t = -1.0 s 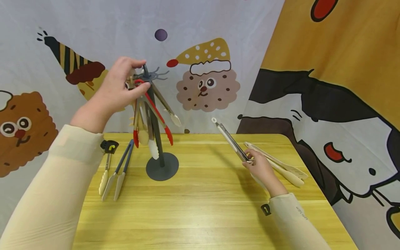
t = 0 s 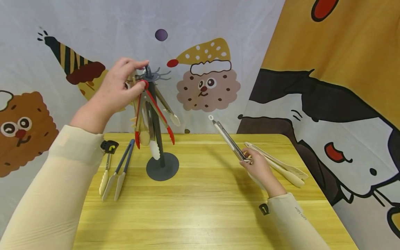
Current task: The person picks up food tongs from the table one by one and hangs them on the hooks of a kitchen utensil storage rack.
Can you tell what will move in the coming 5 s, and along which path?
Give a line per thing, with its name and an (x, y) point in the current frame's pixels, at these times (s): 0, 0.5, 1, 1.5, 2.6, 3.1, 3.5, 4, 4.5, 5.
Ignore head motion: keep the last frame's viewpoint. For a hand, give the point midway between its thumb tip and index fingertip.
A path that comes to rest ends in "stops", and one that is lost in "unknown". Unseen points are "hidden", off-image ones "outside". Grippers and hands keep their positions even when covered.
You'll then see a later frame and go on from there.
steel tongs with white tips and white ring: (234, 145) (233, 145) (226, 141) (217, 136) (196, 125) (187, 122) (183, 121) (180, 122) (178, 122) (176, 121)
right hand: (242, 158) (240, 158) (233, 154) (224, 150) (202, 143) (196, 141) (193, 142) (190, 143) (188, 142) (185, 141)

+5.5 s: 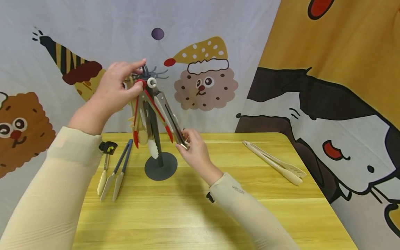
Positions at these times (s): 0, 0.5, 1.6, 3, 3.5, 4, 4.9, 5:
steel tongs with white tips and white ring: (171, 120) (166, 120) (161, 121) (148, 124) stops
left hand: (144, 70) (143, 70) (143, 70) (142, 69) (140, 69) (139, 67) (135, 65) (135, 65)
right hand: (179, 140) (176, 139) (171, 144) (210, 152) (233, 153) (253, 151) (271, 154) (272, 154)

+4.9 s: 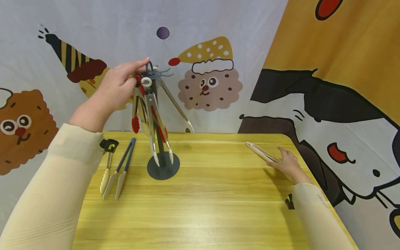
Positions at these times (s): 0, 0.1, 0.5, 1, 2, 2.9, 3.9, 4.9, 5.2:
beige plastic tongs: (273, 159) (273, 159) (274, 160) (276, 162) (276, 164) (268, 155) (255, 145) (225, 138) (222, 138)
left hand: (141, 64) (141, 64) (149, 68) stops
right hand: (275, 155) (276, 155) (278, 162) (283, 168) (284, 170) (275, 161) (261, 152) (232, 148) (230, 147)

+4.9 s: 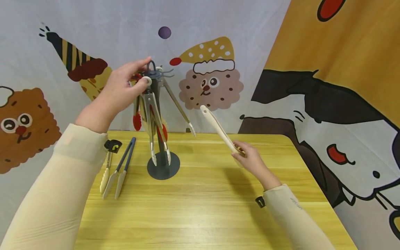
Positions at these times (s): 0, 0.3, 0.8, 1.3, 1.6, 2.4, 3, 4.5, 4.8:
beige plastic tongs: (227, 140) (225, 139) (222, 133) (217, 128) (213, 126) (200, 120) (192, 117) (176, 114) (174, 114)
right hand: (233, 148) (231, 148) (228, 144) (223, 142) (219, 140) (206, 138) (199, 136) (184, 135) (183, 136)

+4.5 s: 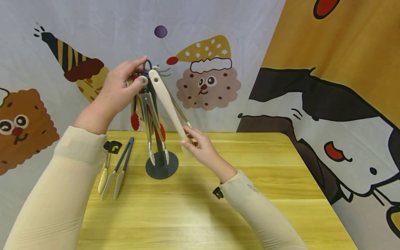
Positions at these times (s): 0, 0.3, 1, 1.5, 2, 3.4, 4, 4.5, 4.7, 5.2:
beige plastic tongs: (172, 113) (170, 114) (167, 112) (166, 112) (165, 112) (140, 113) stops
left hand: (144, 66) (144, 66) (145, 66) (145, 66) (146, 67) (140, 64) (138, 62) (138, 62) (138, 63) (131, 62)
right hand: (181, 135) (180, 135) (176, 132) (174, 130) (171, 130) (186, 124) (185, 101) (173, 73) (164, 63) (147, 64)

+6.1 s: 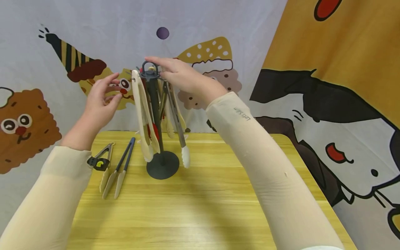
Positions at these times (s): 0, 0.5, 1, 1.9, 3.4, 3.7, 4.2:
blue-handled tongs with grey tips: (121, 169) (121, 169) (121, 169) (122, 165) (124, 164) (125, 164) (118, 156)
left hand: (120, 83) (122, 122) (125, 154) (122, 168) (125, 172) (126, 171) (118, 161)

